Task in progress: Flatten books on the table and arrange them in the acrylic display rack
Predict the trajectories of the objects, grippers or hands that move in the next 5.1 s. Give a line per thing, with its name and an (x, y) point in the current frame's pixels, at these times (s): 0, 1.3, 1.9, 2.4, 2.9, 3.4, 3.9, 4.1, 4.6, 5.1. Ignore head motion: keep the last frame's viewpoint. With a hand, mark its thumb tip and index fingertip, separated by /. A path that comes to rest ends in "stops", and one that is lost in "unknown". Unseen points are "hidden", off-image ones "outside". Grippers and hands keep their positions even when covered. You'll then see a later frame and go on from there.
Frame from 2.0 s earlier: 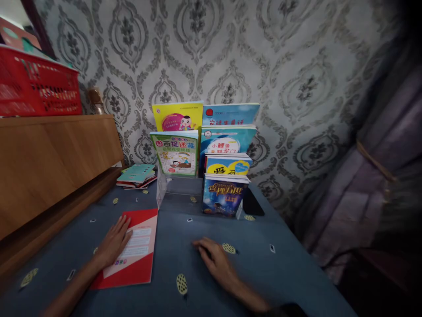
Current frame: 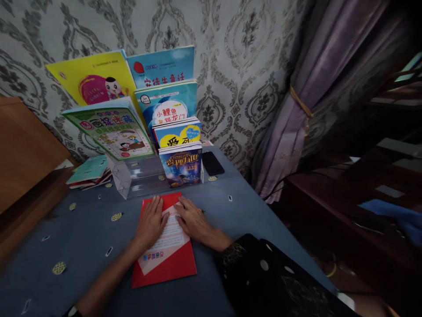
left hand: (167, 213)/(163, 199) (176, 207)/(183, 196) (176, 208)/(185, 200) (175, 211)/(186, 205) (176, 223)/(188, 216) (175, 247)/(194, 241) (175, 281)/(200, 271) (181, 286)/(200, 268) (184, 240)/(189, 219) (161, 211)/(159, 198)
right hand: (177, 216)/(172, 206) (186, 204)/(182, 184) (188, 201)/(176, 190) (189, 202)/(176, 194) stops

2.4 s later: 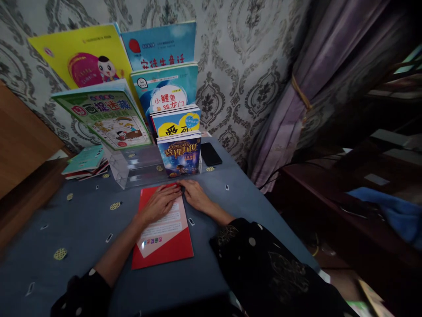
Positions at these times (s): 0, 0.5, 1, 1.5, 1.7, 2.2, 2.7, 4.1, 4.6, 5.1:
left hand: (173, 200)/(184, 194) (174, 211)/(187, 205) (174, 233)/(192, 227) (174, 262)/(197, 254) (180, 266)/(198, 251) (182, 226)/(188, 207) (160, 200)/(158, 187) (143, 209)/(149, 197) (138, 229)/(146, 213) (130, 272)/(141, 250)
right hand: (188, 191)/(175, 184) (187, 191)/(174, 183) (186, 191)/(174, 183) (186, 191)/(174, 183) (186, 191)/(174, 183) (187, 191)/(174, 183) (186, 191)/(174, 183) (173, 202)/(172, 190) stops

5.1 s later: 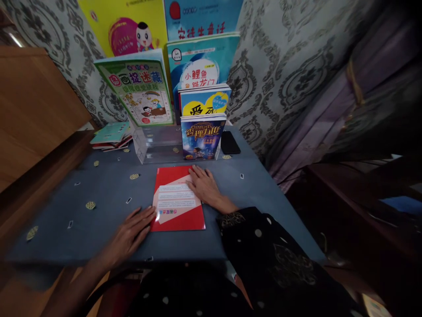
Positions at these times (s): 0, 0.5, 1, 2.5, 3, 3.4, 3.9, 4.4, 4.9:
red picture puzzle book: (177, 196) (177, 196) (177, 196) (153, 229) (161, 196) (170, 203) (171, 208) stops
left hand: (147, 228)/(158, 213) (154, 244)/(166, 226) (198, 253)/(206, 225) (127, 256)/(146, 241) (154, 157)/(142, 162) (168, 153)/(166, 156) (167, 191)/(169, 183) (156, 187)/(160, 179) (161, 188)/(164, 179)
right hand: (188, 180)/(188, 170) (188, 180)/(188, 170) (188, 180)/(188, 170) (193, 225)/(180, 210) (184, 211)/(187, 217) (189, 202)/(193, 209) (184, 200)/(181, 201) (166, 190)/(161, 181) (181, 182)/(176, 173)

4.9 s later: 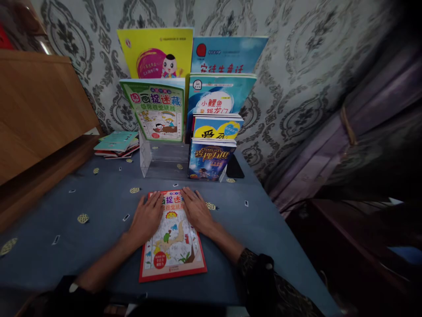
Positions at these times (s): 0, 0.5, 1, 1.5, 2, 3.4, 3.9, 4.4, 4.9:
red picture puzzle book: (171, 232) (171, 232) (171, 232) (171, 232) (171, 232) (171, 232) (175, 214) (176, 209) (176, 209)
left hand: (162, 206)/(165, 196) (180, 206)/(183, 195) (161, 206)/(162, 195) (158, 211)/(161, 197) (174, 213)/(177, 195) (189, 287)/(203, 245) (188, 255)/(203, 233) (187, 252)/(202, 223) (193, 198)/(196, 188)
right hand: (183, 202)/(178, 192) (189, 204)/(181, 187) (188, 203)/(179, 191) (187, 201)/(179, 189) (190, 189)/(184, 182) (190, 190)/(182, 189) (193, 191)/(186, 188) (192, 196)/(186, 189) (195, 191)/(192, 179)

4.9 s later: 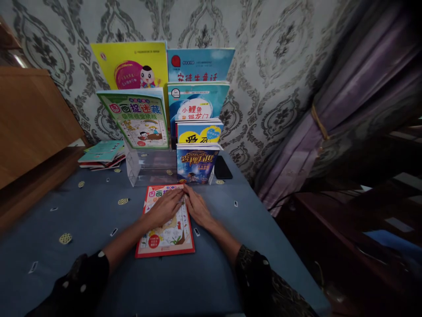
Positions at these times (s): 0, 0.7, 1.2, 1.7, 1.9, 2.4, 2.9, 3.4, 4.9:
left hand: (182, 203)/(185, 193) (152, 196)/(155, 190) (148, 207)/(154, 200) (140, 236)/(150, 224) (135, 254)/(148, 239) (138, 272)/(152, 254) (184, 274)/(194, 254) (190, 242)/(197, 235) (179, 197)/(182, 188)
right hand: (185, 197)/(181, 185) (182, 202)/(178, 193) stops

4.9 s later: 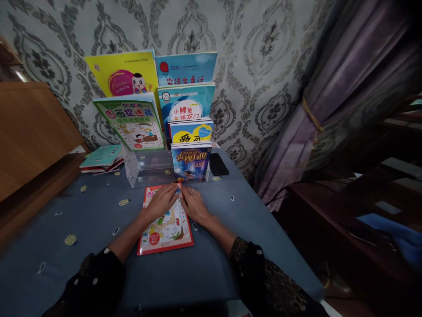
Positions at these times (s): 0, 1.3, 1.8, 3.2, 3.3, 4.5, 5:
red picture puzzle book: (164, 217) (164, 217) (164, 217) (164, 217) (164, 217) (165, 221) (160, 206)
left hand: (177, 195)/(180, 187) (181, 228)/(187, 209) (171, 234)/(170, 212) (159, 201)/(156, 189) (159, 201)/(156, 189) (152, 189)/(151, 192) (143, 185)/(155, 178)
right hand: (182, 198)/(178, 190) (182, 197)/(178, 191) (181, 197)/(177, 191) (171, 199)/(174, 187) (172, 203)/(175, 190) (178, 210)/(180, 195) (166, 209)/(178, 179)

